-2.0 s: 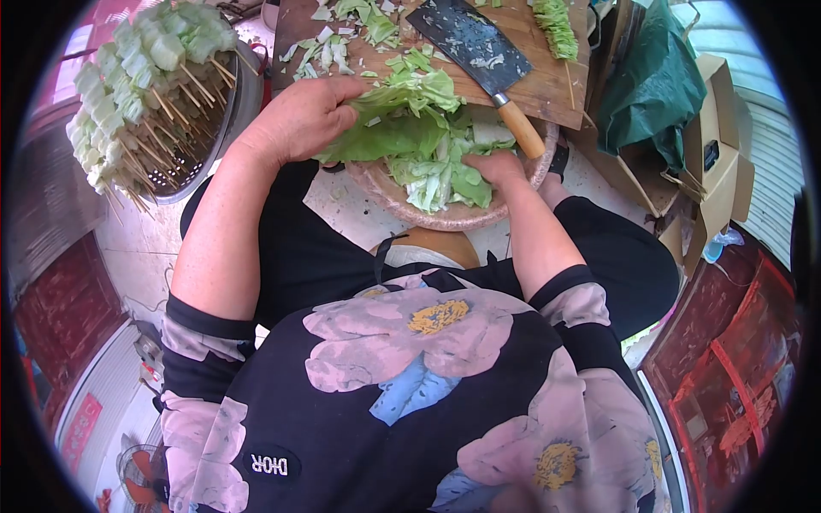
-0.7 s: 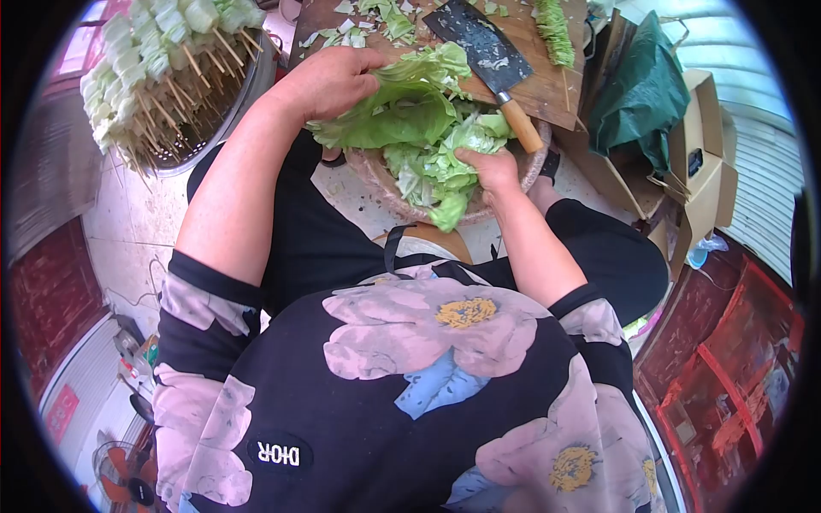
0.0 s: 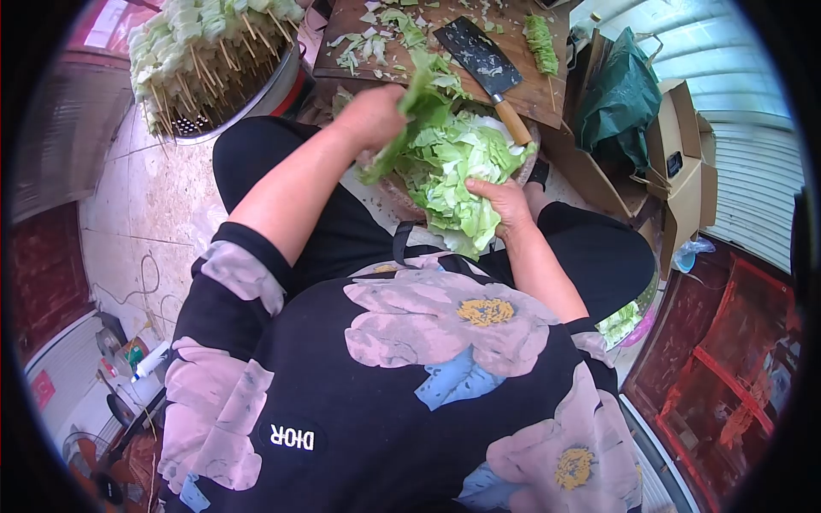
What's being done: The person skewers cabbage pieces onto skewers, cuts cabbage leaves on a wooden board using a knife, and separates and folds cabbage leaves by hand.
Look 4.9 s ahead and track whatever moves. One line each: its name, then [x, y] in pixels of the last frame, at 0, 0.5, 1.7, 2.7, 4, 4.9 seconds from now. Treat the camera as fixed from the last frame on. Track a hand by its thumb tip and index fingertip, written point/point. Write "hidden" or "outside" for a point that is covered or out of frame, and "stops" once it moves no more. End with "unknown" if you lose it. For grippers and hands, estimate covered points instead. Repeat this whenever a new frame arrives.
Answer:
bunch of loose cabbage leaves: [467, 177] [473, 154] [446, 142] [468, 164] [416, 132] [416, 132]
pale curled cabbage leaf: hidden hidden hidden hidden [440, 123] [468, 128]
left hand: [400, 118]/[403, 104] [464, 184]/[453, 123] [417, 115]/[428, 114] [437, 163]/[454, 128] [443, 145]/[446, 116] [377, 93]/[370, 79]
right hand: [467, 183]/[467, 163] [455, 183]/[460, 162] [476, 161]/[485, 138] [500, 181]/[493, 174] [454, 185]/[461, 171] [505, 138]/[492, 123]

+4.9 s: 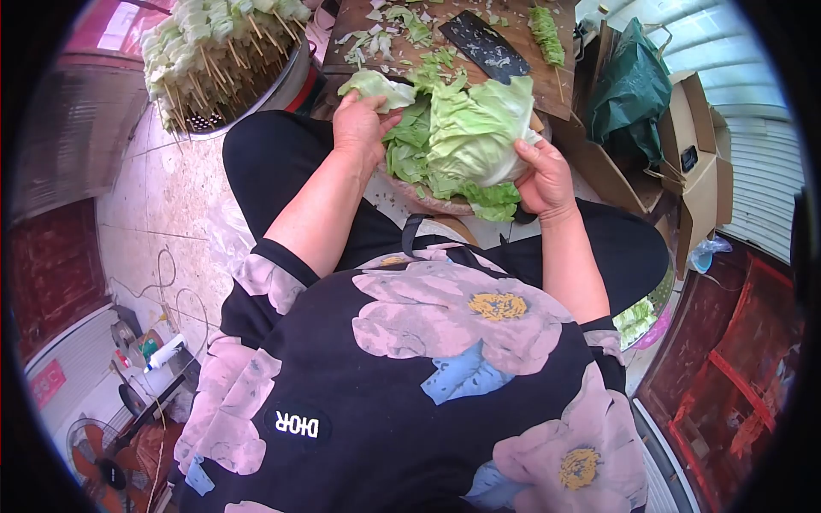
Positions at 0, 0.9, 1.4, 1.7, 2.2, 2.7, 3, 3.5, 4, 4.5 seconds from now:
pale curled cabbage leaf: [477, 131] [458, 134] [473, 134] [458, 139] [439, 117] [452, 138] [462, 182] [461, 167] [394, 96] [401, 97]
left hand: [382, 98]/[374, 84] [451, 134]/[452, 126] [469, 167]/[463, 154] [459, 156]/[457, 145] [446, 127]/[446, 109] [450, 175]/[454, 161] [446, 210]/[456, 194] [463, 166]/[463, 165] [384, 80]/[391, 76] [392, 81]/[396, 75]
right hand: [517, 140]/[502, 125] [486, 147]/[483, 134] [470, 161]/[480, 148] [478, 160]/[484, 146] [490, 166]/[496, 153] [494, 120]/[487, 114] [469, 151]/[463, 141] [499, 113]/[499, 111] [490, 183]/[496, 165] [498, 128]/[496, 123]

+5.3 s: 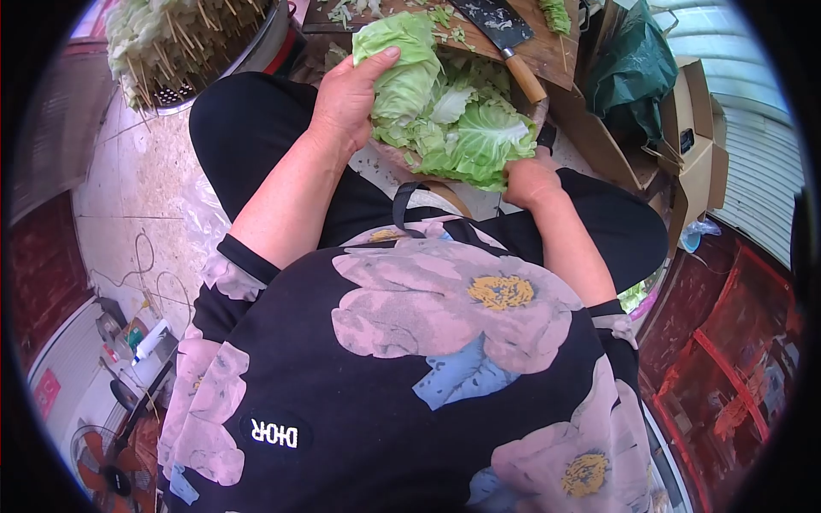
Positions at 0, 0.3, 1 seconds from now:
pale curled cabbage leaf: [402, 69] [398, 64] [390, 52]
broad veined cabbage leaf: [490, 144] [489, 140] [490, 124]
right hand: [518, 186]/[513, 182] [506, 175]/[500, 171] [605, 96]/[567, 82]

